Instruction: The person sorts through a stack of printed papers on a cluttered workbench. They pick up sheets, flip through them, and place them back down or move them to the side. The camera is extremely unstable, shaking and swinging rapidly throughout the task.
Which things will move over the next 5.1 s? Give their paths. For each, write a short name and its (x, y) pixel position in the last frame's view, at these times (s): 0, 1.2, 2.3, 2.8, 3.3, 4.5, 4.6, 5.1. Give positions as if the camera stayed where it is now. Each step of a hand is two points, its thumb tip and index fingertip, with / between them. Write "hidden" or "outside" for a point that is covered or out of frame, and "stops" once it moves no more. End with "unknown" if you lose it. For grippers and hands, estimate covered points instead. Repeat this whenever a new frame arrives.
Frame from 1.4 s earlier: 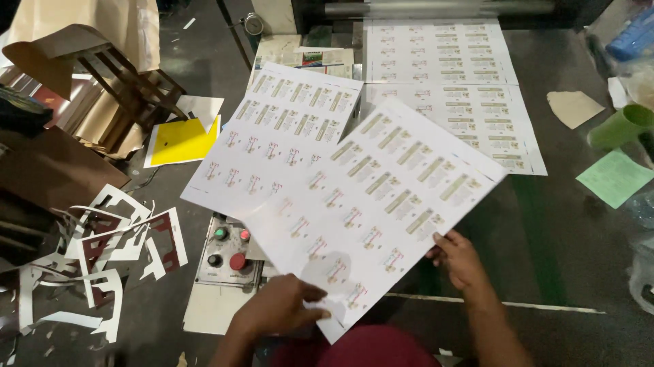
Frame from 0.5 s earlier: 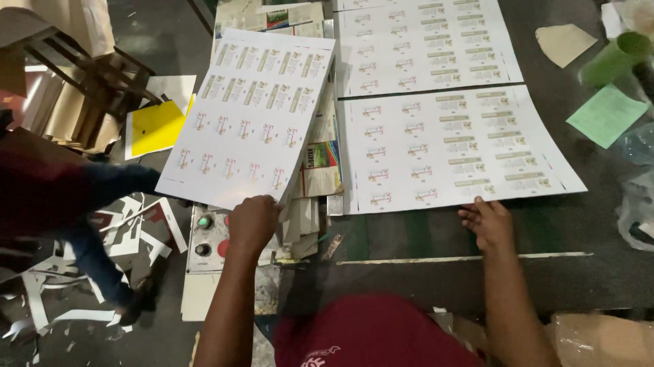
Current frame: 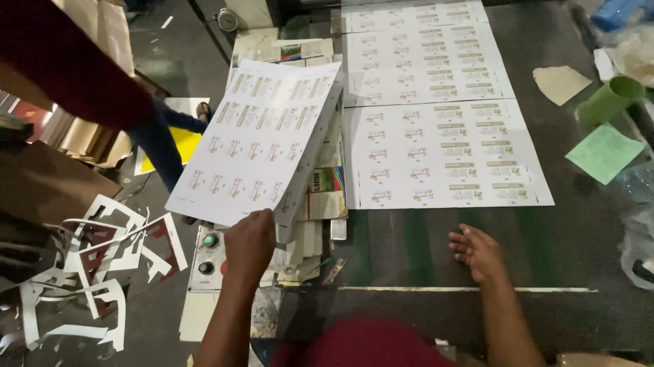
white printed label sheet: (259, 140) (416, 211) (449, 164) (440, 138) (422, 56) stops
white printed label sheet: hidden (254, 143) (261, 137) (262, 144) (287, 183) (474, 200) (467, 195) (449, 144)
white printed label sheet: hidden hidden hidden hidden (228, 153) (228, 153) (228, 153) (269, 142)
left hand: (267, 219)/(266, 225) (291, 238)/(280, 222) (271, 221)/(268, 226) (262, 219)/(260, 225) (316, 279)/(314, 277) (291, 240)/(276, 234) (290, 239)/(278, 238) (272, 235)/(272, 238)
right hand: (466, 230)/(460, 226) (470, 246)/(468, 239) (484, 215)/(480, 217) (472, 190)/(466, 190) (394, 222)/(386, 218) (515, 251)/(514, 244) (507, 244)/(505, 240) (480, 184)/(475, 185)

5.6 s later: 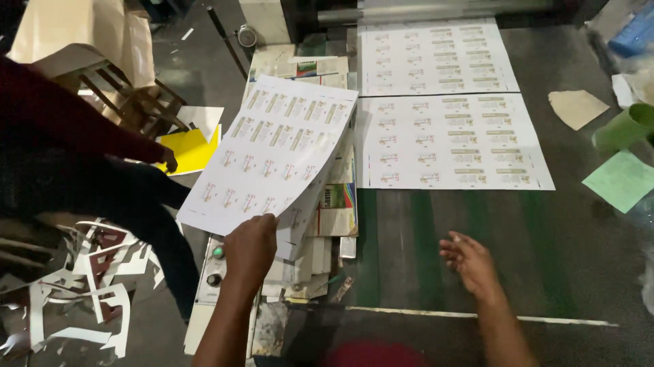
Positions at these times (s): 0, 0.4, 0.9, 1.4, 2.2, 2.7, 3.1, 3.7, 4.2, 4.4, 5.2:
white printed label sheet: (271, 155) (261, 229) (309, 249) (473, 212) (439, 123) stops
white printed label sheet: hidden (241, 163) (241, 163) (241, 163) (296, 138) (318, 211) (371, 237) (472, 217) (467, 181) (461, 159) (442, 101)
white printed label sheet: hidden hidden hidden hidden hidden (262, 152) (262, 152) (262, 152) (288, 158) (292, 153) (314, 188)
left hand: (276, 225)/(271, 231) (335, 315)/(334, 309) (334, 339)/(333, 312) (307, 252)/(288, 234) (282, 239)/(276, 246) (344, 328)/(338, 325) (325, 325)/(324, 298) (302, 245)/(285, 242) (287, 236)/(279, 244) (286, 234)/(276, 245) (343, 296)/(342, 290)
right hand: (460, 238)/(453, 233) (388, 247)/(380, 241) (442, 240)/(438, 241) (515, 260)/(511, 257) (473, 197)/(466, 199) (401, 223)/(390, 225) (450, 248)/(447, 246) (512, 264)/(512, 257) (493, 228)/(492, 222) (481, 204)/(478, 201) (399, 238)/(389, 236)

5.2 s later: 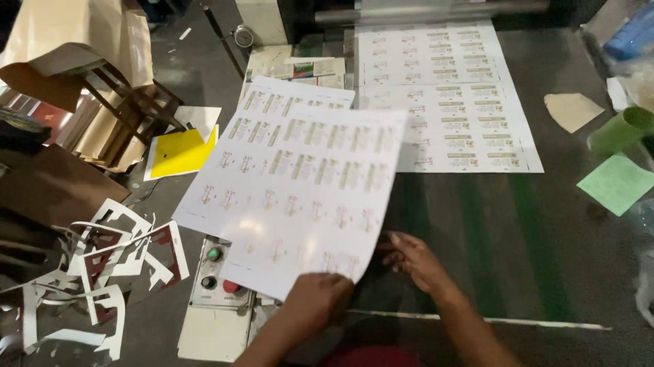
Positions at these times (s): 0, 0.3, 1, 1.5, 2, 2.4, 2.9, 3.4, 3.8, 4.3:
white printed label sheet: (315, 196) (341, 223) (471, 209) (462, 165) (450, 131) stops
white printed label sheet: (245, 148) (245, 148) (245, 148) (295, 162) (292, 173) (327, 217) (322, 221) (313, 215) (303, 203) (300, 192)
left hand: (342, 299)/(340, 293) (322, 342)/(323, 331) (297, 253)/(291, 247) (286, 253)/(286, 257) (308, 264)/(307, 263) (337, 329)/(333, 326) (226, 261)/(217, 256) (209, 277)/(213, 281) (208, 278)/(202, 278) (212, 276)/(205, 276)
right hand: (398, 240)/(388, 238) (428, 247)/(423, 246) (506, 262)/(505, 258) (482, 206)/(479, 205) (457, 231)/(450, 227) (411, 234)/(399, 228) (392, 231)/(388, 230) (380, 229)/(377, 227) (360, 219)/(357, 219) (357, 262)/(354, 255)

